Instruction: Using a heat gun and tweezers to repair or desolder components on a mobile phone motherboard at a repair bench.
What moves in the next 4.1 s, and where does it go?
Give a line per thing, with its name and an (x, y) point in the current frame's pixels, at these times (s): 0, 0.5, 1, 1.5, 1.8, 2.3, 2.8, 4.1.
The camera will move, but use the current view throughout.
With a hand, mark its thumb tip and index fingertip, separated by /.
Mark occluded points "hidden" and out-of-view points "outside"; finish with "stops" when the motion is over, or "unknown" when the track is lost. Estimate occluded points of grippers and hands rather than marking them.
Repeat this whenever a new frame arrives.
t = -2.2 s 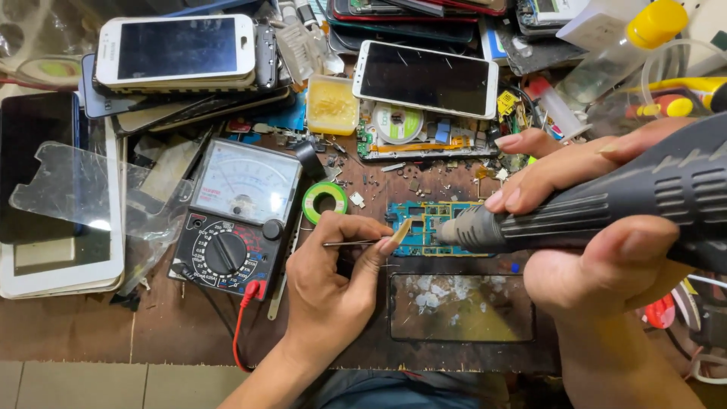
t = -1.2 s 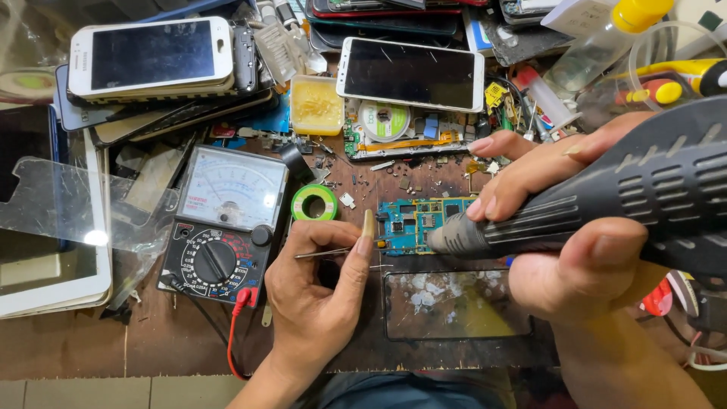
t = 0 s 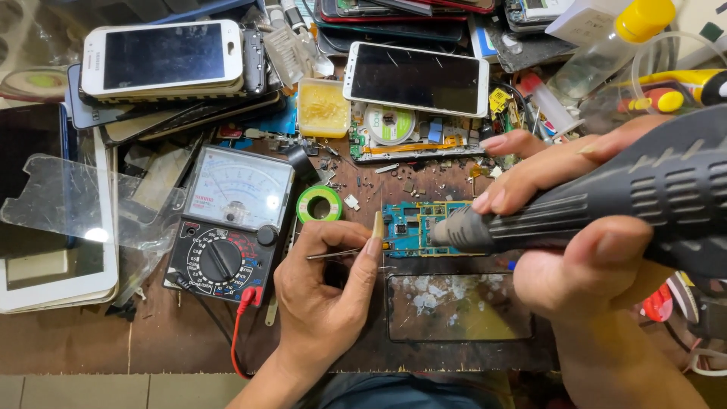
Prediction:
right hand: (624, 227)/(598, 155) (596, 212)/(576, 148) (610, 236)/(590, 160) (629, 206)/(607, 128) (614, 208)/(545, 210) (605, 232)/(589, 161) (644, 214)/(615, 141) (648, 219)/(609, 144)

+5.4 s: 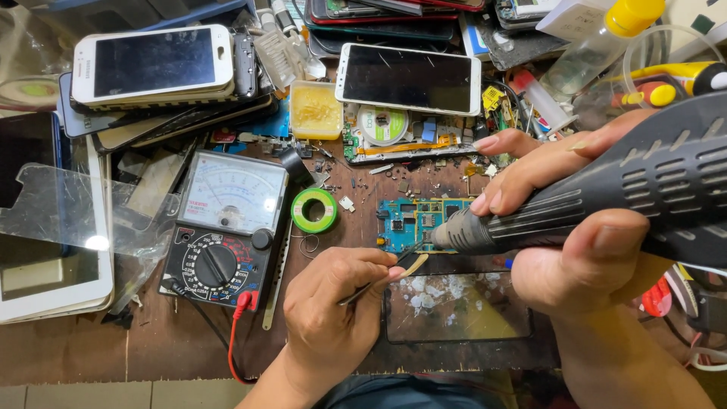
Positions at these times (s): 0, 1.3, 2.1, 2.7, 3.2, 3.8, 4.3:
left hand: (392, 269)/(385, 276) (376, 244)/(366, 246) (376, 238)/(369, 238) (377, 239)/(371, 241) (382, 238)/(368, 245) (379, 235)/(367, 244) (380, 235)/(368, 239)
right hand: (613, 217)/(587, 141) (611, 212)/(588, 136) (627, 192)/(607, 126) (622, 188)/(597, 129) (612, 205)/(617, 98) (624, 213)/(600, 117) (609, 199)/(605, 110)

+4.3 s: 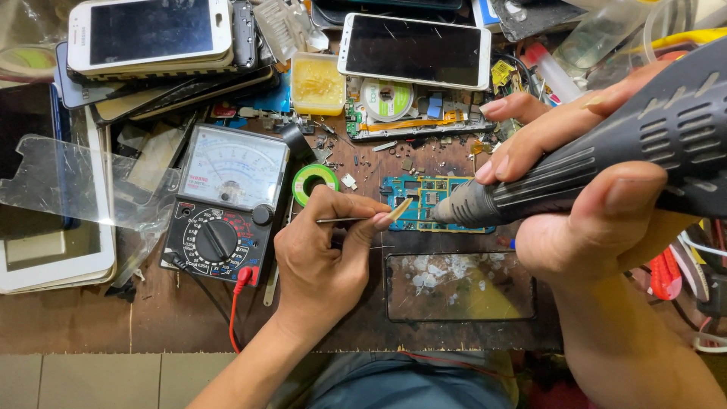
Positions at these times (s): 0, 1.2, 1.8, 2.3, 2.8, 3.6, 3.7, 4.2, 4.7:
left hand: (381, 211)/(369, 215) (383, 217)/(368, 216) (353, 209)/(340, 211) (362, 210)/(349, 217) (361, 207)/(348, 212) (364, 210)/(351, 215) (362, 211)/(349, 216) (363, 212)/(356, 215) (365, 212)/(354, 219)
right hand: (623, 164)/(623, 72) (645, 133)/(618, 85) (636, 159)/(630, 86) (620, 169)/(614, 107) (632, 169)/(617, 80) (627, 180)/(602, 102) (615, 211)/(584, 127) (628, 175)/(613, 111) (620, 189)/(603, 122)

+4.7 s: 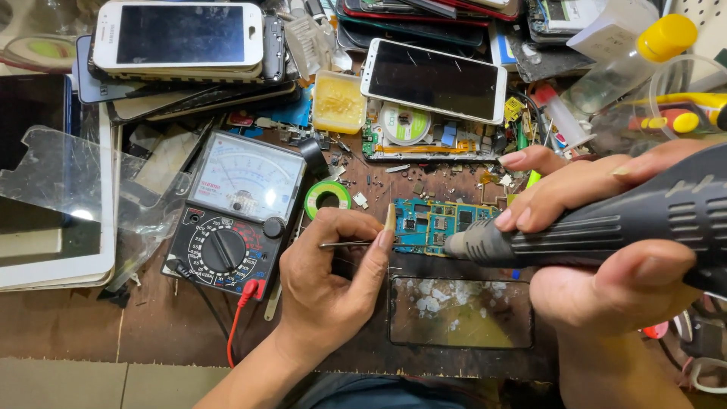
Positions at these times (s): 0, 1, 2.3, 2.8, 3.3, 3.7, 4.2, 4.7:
right hand: (661, 241)/(632, 172) (669, 230)/(642, 161) (670, 219)/(645, 152) (666, 238)/(624, 139) (674, 228)/(656, 160) (673, 226)/(642, 143) (684, 221)/(652, 147) (658, 221)/(636, 135)

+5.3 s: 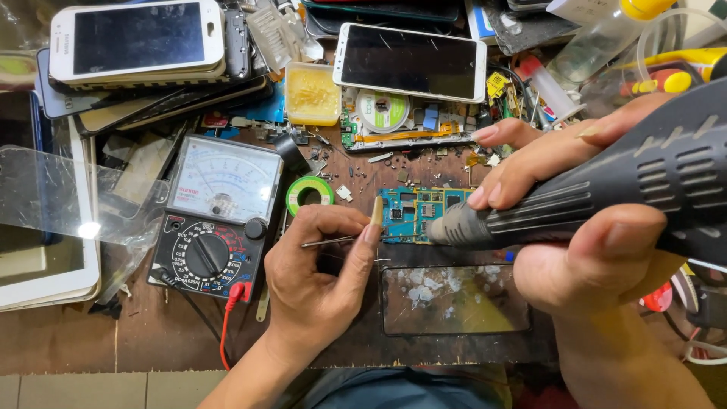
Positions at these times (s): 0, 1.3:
right hand: (628, 211)/(597, 127) (643, 190)/(617, 113)

